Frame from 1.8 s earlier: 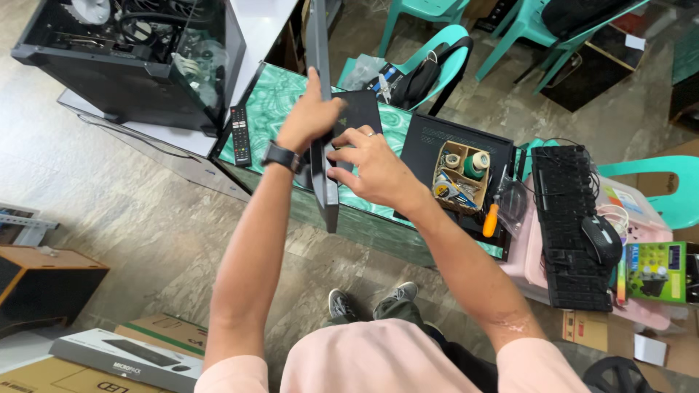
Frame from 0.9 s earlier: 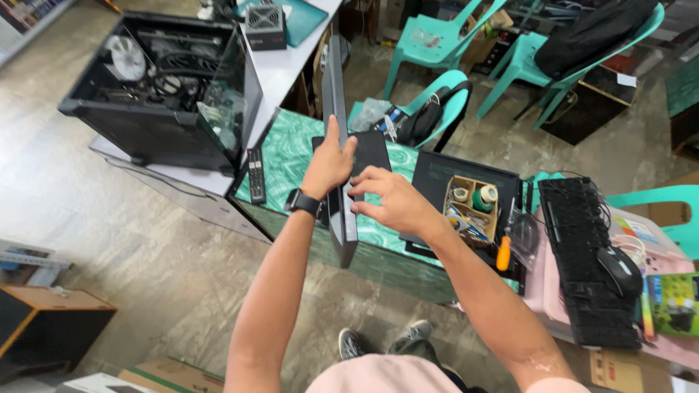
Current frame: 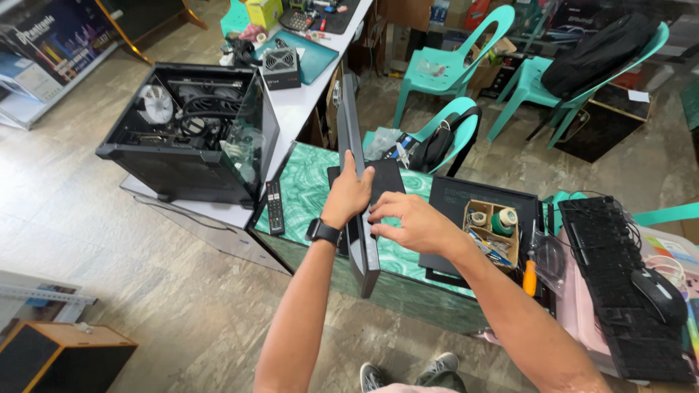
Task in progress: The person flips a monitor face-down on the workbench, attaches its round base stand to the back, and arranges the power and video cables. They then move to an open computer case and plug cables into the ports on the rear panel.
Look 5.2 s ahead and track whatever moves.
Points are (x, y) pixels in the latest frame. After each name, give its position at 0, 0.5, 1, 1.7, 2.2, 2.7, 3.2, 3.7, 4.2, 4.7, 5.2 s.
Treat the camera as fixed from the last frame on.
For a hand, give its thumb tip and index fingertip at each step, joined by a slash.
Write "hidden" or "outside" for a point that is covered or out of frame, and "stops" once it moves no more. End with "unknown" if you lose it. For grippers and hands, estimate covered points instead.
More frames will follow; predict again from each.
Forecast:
black monitor with round stand: (354, 188) (357, 189) (357, 185) (357, 185) (368, 191) (365, 190) (369, 190) (359, 193) (351, 190) (346, 188) (346, 194)
left hand: (371, 169)/(344, 149) (374, 166)/(347, 145) (368, 155)/(343, 135) (372, 168)/(355, 136) (379, 176)/(370, 154) (367, 178)/(360, 168) (371, 174)/(355, 172) (358, 175)/(344, 169) (353, 177)/(346, 170) (387, 174)/(377, 169) (390, 176)/(375, 171)
right hand: (374, 232)/(372, 223) (378, 218)/(376, 208) (378, 177)/(373, 150) (363, 153)/(363, 138) (372, 162)/(374, 144) (371, 164)/(381, 147) (379, 171)/(399, 167) (365, 174)/(393, 172) (369, 177)/(388, 161) (411, 191)/(429, 160) (411, 204)/(431, 165)

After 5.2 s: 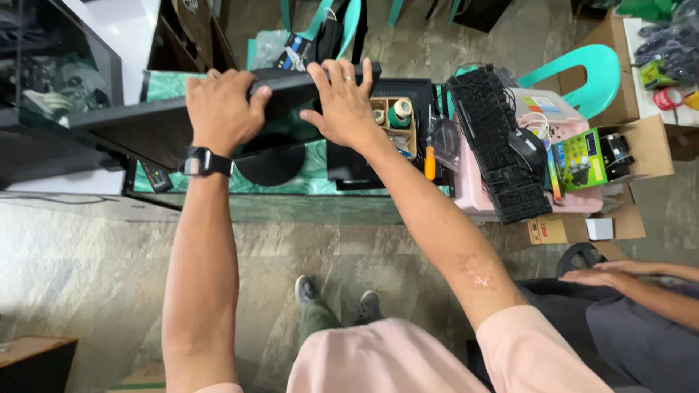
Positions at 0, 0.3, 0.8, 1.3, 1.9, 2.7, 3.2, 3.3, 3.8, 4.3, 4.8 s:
black monitor with round stand: (229, 122) (230, 111) (235, 121) (236, 117) (216, 114) stops
bundled black power cable: hidden hidden hidden hidden hidden (412, 145) (406, 104) (398, 101) (414, 111) (407, 119) (406, 108)
left hand: (269, 89)/(250, 87) (265, 90)/(248, 87) (278, 98)/(257, 96) (273, 95)/(254, 91) (259, 104)/(247, 88) (361, 176)/(363, 168) (395, 123)/(390, 113) (397, 112)/(393, 100) (404, 117)/(406, 105) (390, 110)/(398, 107) (402, 118)/(399, 103)
right hand: (304, 116)/(312, 67) (289, 103)/(311, 65) (300, 108)/(325, 79) (358, 93)/(363, 73) (411, 86)/(406, 84) (396, 169)/(404, 166) (411, 151)/(422, 146) (412, 155)/(420, 148) (435, 103)/(428, 99) (459, 74)/(454, 73) (453, 69)/(450, 66)

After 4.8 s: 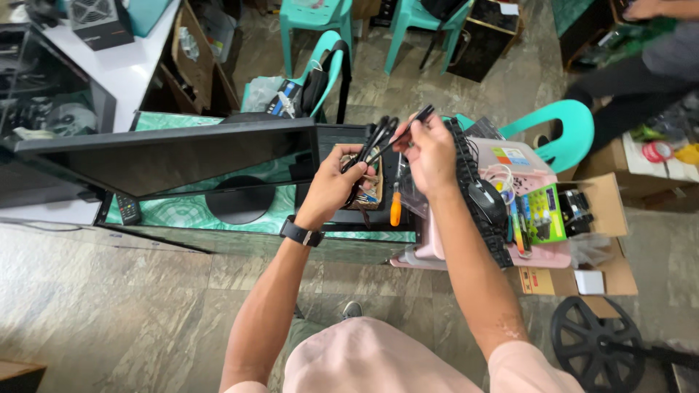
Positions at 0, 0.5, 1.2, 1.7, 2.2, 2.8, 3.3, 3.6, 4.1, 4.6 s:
black monitor with round stand: (180, 155) (180, 155) (180, 155) (199, 157) (245, 175) (227, 167) (237, 172) (235, 178) (222, 172) (229, 183)
bundled black power cable: (369, 155) (328, 171) (379, 119) (371, 151) (374, 180) (361, 173) (350, 166) (354, 168) (359, 166) (358, 158)
left hand: (365, 164)/(364, 150) (333, 180)/(335, 164) (376, 152)/(366, 110) (206, 122)/(204, 120) (98, 130)/(73, 128) (91, 112)/(92, 99) (96, 130)/(85, 115) (98, 140)/(68, 110) (86, 183)/(33, 139) (114, 197)/(122, 178)
right hand: (414, 121)/(411, 119) (519, 108)/(516, 109) (362, 119)/(368, 114) (371, 134)/(370, 138) (353, 154)/(348, 163) (309, 145)/(302, 149) (315, 170)/(317, 182) (308, 171)/(308, 187) (312, 142)/(317, 151) (316, 137)/(330, 129)

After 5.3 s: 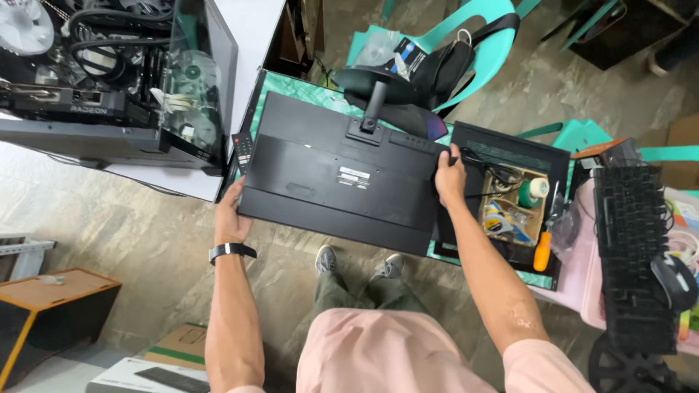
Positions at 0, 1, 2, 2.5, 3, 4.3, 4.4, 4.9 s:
bundled black power cable: (489, 171) (486, 165) (486, 167) (483, 164) (481, 163) (474, 155) (476, 153) (478, 146)
left hand: (237, 171)/(247, 161) (273, 177)/(256, 158) (267, 181)/(254, 164) (363, 176)/(363, 158) (399, 192)/(401, 179) (394, 205)/(388, 177) (395, 228)/(385, 177) (384, 239)/(386, 173)
right hand: (444, 144)/(453, 134) (436, 148)/(455, 138) (428, 155)/(449, 137) (403, 148)/(396, 143) (396, 170)/(389, 168) (402, 180)/(390, 183) (395, 179)/(387, 181) (398, 166)/(387, 165)

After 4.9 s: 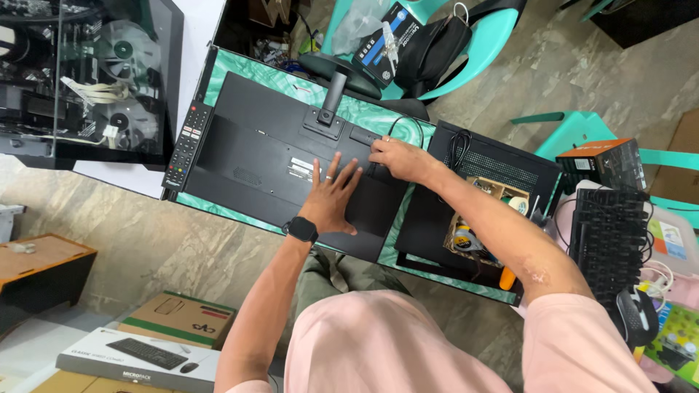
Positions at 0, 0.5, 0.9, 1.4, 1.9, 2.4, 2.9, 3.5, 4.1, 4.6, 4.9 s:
bundled black power cable: (458, 150) (457, 149) (456, 152) (455, 144) (466, 170) stops
clear plastic bag with coiled cable: (537, 242) (537, 242) (537, 242) (537, 242) (537, 242) (537, 242) (539, 245) (475, 248) (439, 226) (441, 222) (456, 228)
left hand: (353, 235)/(360, 167) (351, 233)/(363, 168) (350, 233)/(366, 169) (381, 221)/(381, 169) (443, 217)/(447, 209) (437, 229)/(443, 223) (450, 222)/(454, 217) (483, 227)/(483, 218) (425, 212)/(429, 186) (460, 198)/(449, 180) (460, 204)/(461, 188)
right hand: (372, 162)/(360, 160) (377, 164)/(374, 160) (375, 162)/(368, 163) (392, 146)/(390, 139) (522, 200)/(519, 198) (490, 241)/(504, 239) (545, 229)/(544, 227) (506, 211)/(503, 207) (449, 219)/(462, 214) (446, 209)/(446, 215) (462, 212)/(456, 213)

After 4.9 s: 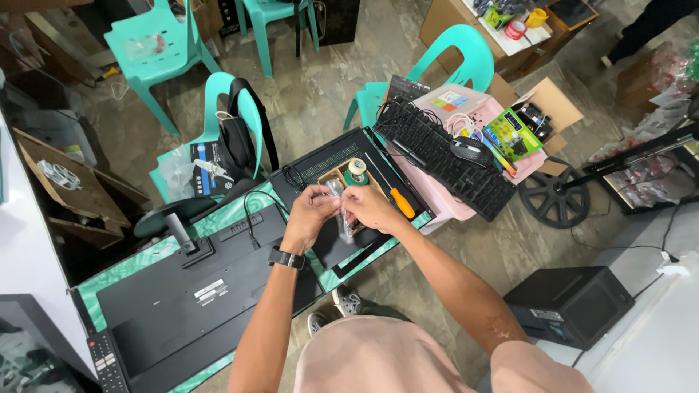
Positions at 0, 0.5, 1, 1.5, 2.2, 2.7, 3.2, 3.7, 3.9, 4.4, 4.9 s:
clear plastic bag with coiled cable: (343, 214) (330, 207) (318, 221) (337, 221) (355, 220) (350, 196) (346, 196) (353, 196) (359, 196) stops
left hand: (336, 199)/(329, 191) (314, 200)/(312, 189) (308, 199)/(309, 190) (328, 202)/(331, 199) (343, 192)/(344, 191) (321, 177)/(323, 175) (323, 176)/(326, 177) (328, 180)/(327, 179) (331, 184)/(332, 183) (330, 177)/(331, 182) (334, 176)/(335, 175)
right hand: (342, 202)/(342, 206) (347, 190)/(342, 179) (334, 213)/(332, 207) (352, 204)/(350, 196) (365, 199)/(356, 193) (362, 184)/(363, 177) (354, 193)/(351, 182) (362, 181)/(364, 174) (374, 169)/(374, 165) (365, 194)/(371, 184) (358, 176)/(352, 181)

